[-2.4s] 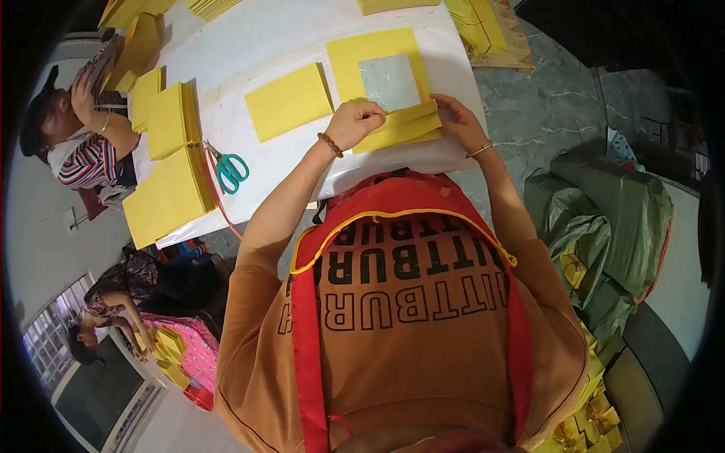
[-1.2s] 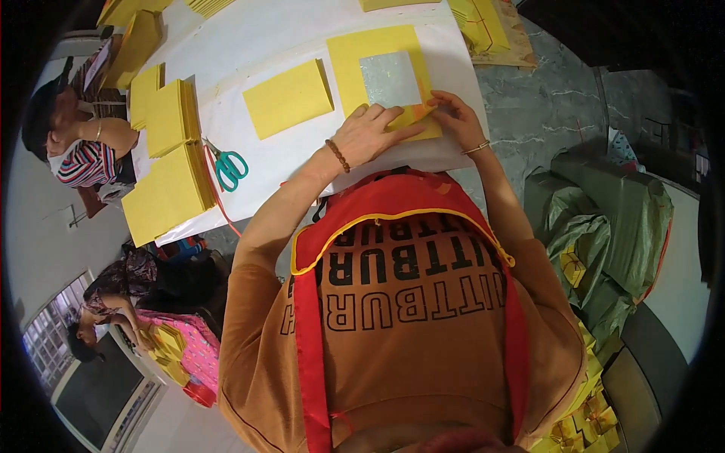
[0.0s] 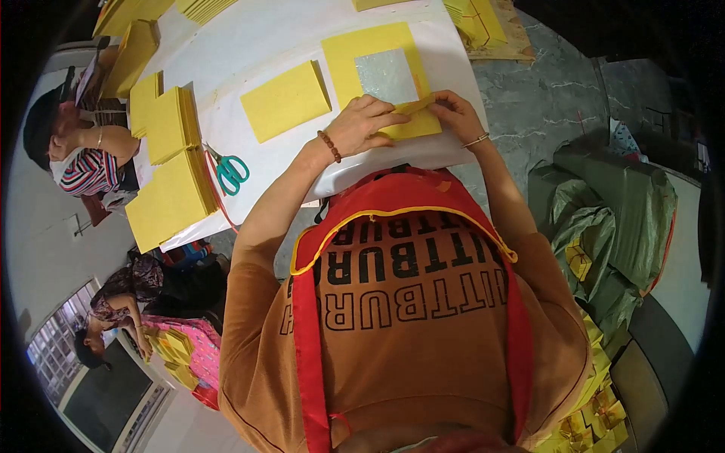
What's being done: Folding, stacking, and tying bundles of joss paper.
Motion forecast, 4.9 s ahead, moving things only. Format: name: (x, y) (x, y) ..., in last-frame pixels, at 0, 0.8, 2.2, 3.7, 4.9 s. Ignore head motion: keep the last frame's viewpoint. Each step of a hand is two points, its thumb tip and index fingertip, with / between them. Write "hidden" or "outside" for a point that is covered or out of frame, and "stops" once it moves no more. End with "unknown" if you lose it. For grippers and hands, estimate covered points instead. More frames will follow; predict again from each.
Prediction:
yellow joss paper sheets with silver foil: (379, 77) (382, 83) (381, 98) (374, 90) (289, 103)
left hand: (389, 144)/(404, 120) (346, 120)/(366, 103) (350, 108)/(338, 103) (394, 127)/(397, 101) (308, 120)/(305, 99)
right hand: (432, 107)/(428, 99) (425, 113)/(425, 96) (413, 107)/(413, 90) (441, 102)/(429, 92) (455, 90)/(448, 84)

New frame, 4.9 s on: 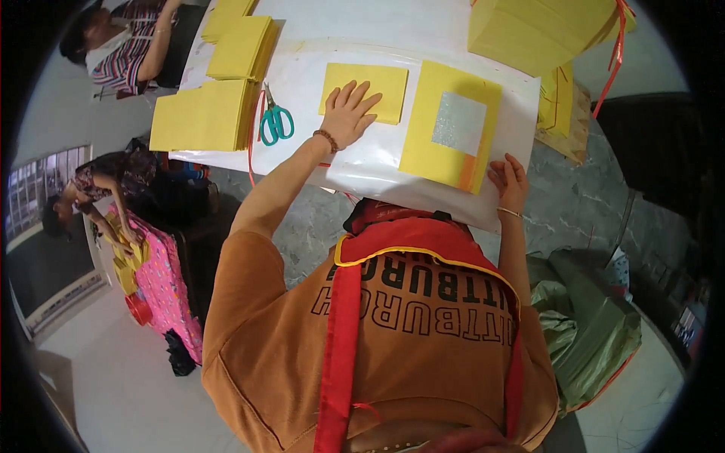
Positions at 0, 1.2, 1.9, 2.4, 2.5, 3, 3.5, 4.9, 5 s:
yellow joss paper sheets with silver foil: (452, 125) (452, 125) (456, 126) (458, 120) (458, 120) (456, 120) (460, 127) (461, 140) (461, 141)
left hand: (371, 116)/(379, 96) (421, 144)/(410, 112) (433, 179)/(447, 162) (441, 162)/(440, 158) (438, 160)/(437, 158) (438, 148)/(435, 149) (415, 135)/(435, 129) (455, 149)/(466, 125) (458, 154)/(469, 129)
right hand: (507, 163)/(504, 154) (493, 154)/(501, 140) (483, 158)/(483, 152) (485, 153)/(484, 149) (485, 153)/(484, 148) (483, 159)/(483, 149) (490, 167)/(494, 152) (475, 160)/(484, 147) (475, 160)/(484, 147)

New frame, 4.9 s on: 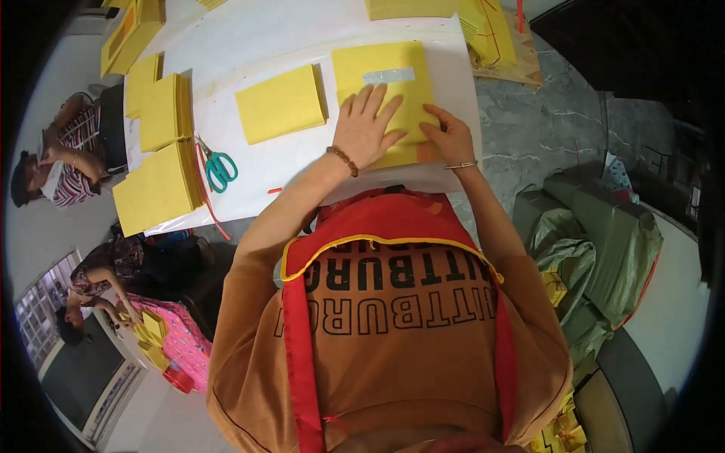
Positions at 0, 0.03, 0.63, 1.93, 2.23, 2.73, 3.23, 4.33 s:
yellow joss paper sheets with silver foil: (397, 113) (397, 113) (389, 111) (275, 100) stops
yellow joss paper sheets with silver foil: (381, 62) (381, 62) (381, 62) (381, 62) (387, 100) stops
left hand: (393, 125)/(394, 97) (399, 129)/(399, 99) (398, 148)/(403, 115) (337, 127)/(344, 102) (398, 161)/(402, 141) (397, 163)/(404, 141) (391, 158)/(395, 154) (397, 147)/(391, 143)
right hand: (422, 126)/(427, 109) (421, 126)/(426, 109) (425, 138)/(423, 116) (432, 135)/(430, 127) (432, 130)/(430, 122) (445, 126)/(445, 114) (441, 130)/(441, 117) (434, 127)/(432, 120)

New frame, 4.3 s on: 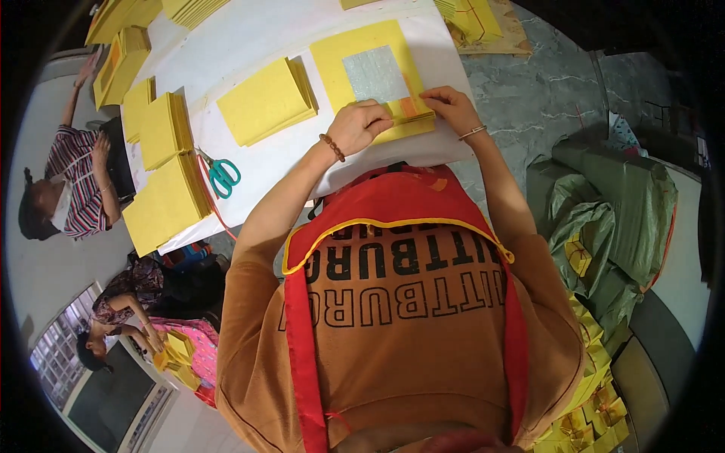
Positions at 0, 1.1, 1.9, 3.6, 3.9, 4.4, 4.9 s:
yellow joss paper sheets with silver foil: (369, 77) (369, 79) (371, 82) (374, 96) stops
left hand: (390, 125)/(384, 122) (383, 114)/(384, 114) (385, 116)/(386, 114) (345, 113)/(342, 105) (346, 114)/(328, 86) (392, 114)/(389, 84) (391, 124)/(392, 95)
right hand: (425, 101)/(422, 95) (421, 114)/(422, 96) (425, 111)/(422, 96) (412, 102)/(416, 80) (411, 102)/(413, 85) (411, 109)/(416, 86) (402, 120)/(401, 92)

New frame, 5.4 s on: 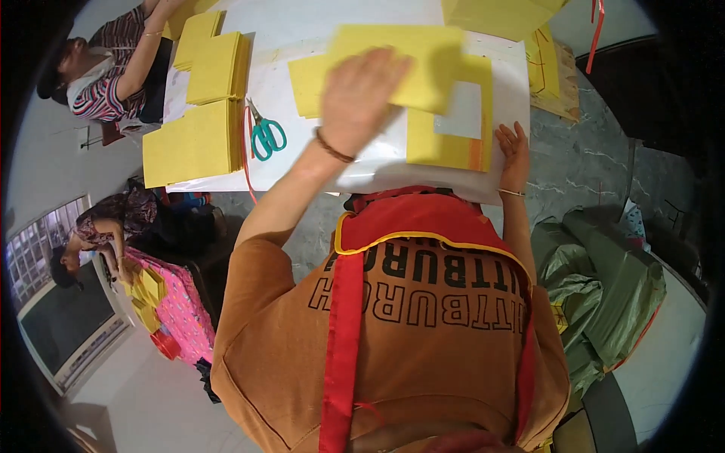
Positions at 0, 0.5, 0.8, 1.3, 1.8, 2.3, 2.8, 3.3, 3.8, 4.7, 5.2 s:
yellow joss paper sheets with silver foil: (394, 66) (343, 87) (344, 88) (363, 89) stops
yellow joss paper sheets with silver foil: (453, 122) (453, 122) (453, 122) (458, 119) (464, 111) (459, 106) (460, 108) (452, 142) (445, 130) stops
left hand: (386, 89)/(408, 59) (352, 115)/(361, 83) (352, 117)/(360, 82) (423, 156)/(441, 135) (434, 139)/(431, 136) (434, 131)/(431, 133) (420, 134)/(427, 115) (409, 159)/(416, 148) (410, 127)/(406, 124) (445, 154)/(458, 128) (442, 164)/(456, 132)
right hand: (526, 138)/(515, 123) (502, 134)/(498, 124) (484, 136)/(486, 123) (481, 139)/(479, 130) (489, 133)/(479, 131) (491, 131)/(481, 129) (479, 140)/(479, 132) (470, 179)/(469, 167) (473, 148)/(480, 129) (471, 148)/(482, 128) (477, 153)/(477, 132)

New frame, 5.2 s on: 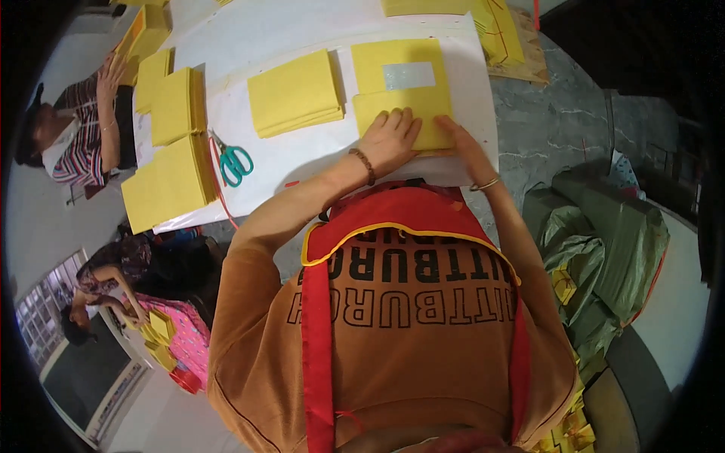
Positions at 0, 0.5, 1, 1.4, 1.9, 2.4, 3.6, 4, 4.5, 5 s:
yellow joss paper sheets with silver foil: (402, 119) (296, 77) (299, 92) (291, 88) stops
yellow joss paper sheets with silver foil: (399, 66) (399, 66) (399, 66) (399, 66) (402, 89) (402, 87) (412, 128) (416, 118) (410, 113) (406, 115)
left hand: (412, 154)/(419, 120) (287, 104)/(300, 73) (300, 122)/(306, 86) (348, 130)/(362, 97) (411, 142)/(409, 135) (404, 127)/(401, 126) (365, 158)/(390, 150) (379, 123)/(371, 125) (375, 114)/(370, 118) (374, 125)/(362, 107)
right hand: (444, 137)/(442, 115) (481, 116)/(466, 109) (465, 120)/(462, 108) (455, 123)/(452, 112) (456, 118)/(449, 111) (456, 119)/(449, 110) (452, 160)/(450, 139) (444, 137)/(441, 127) (446, 124)/(456, 104) (445, 125)/(449, 111)

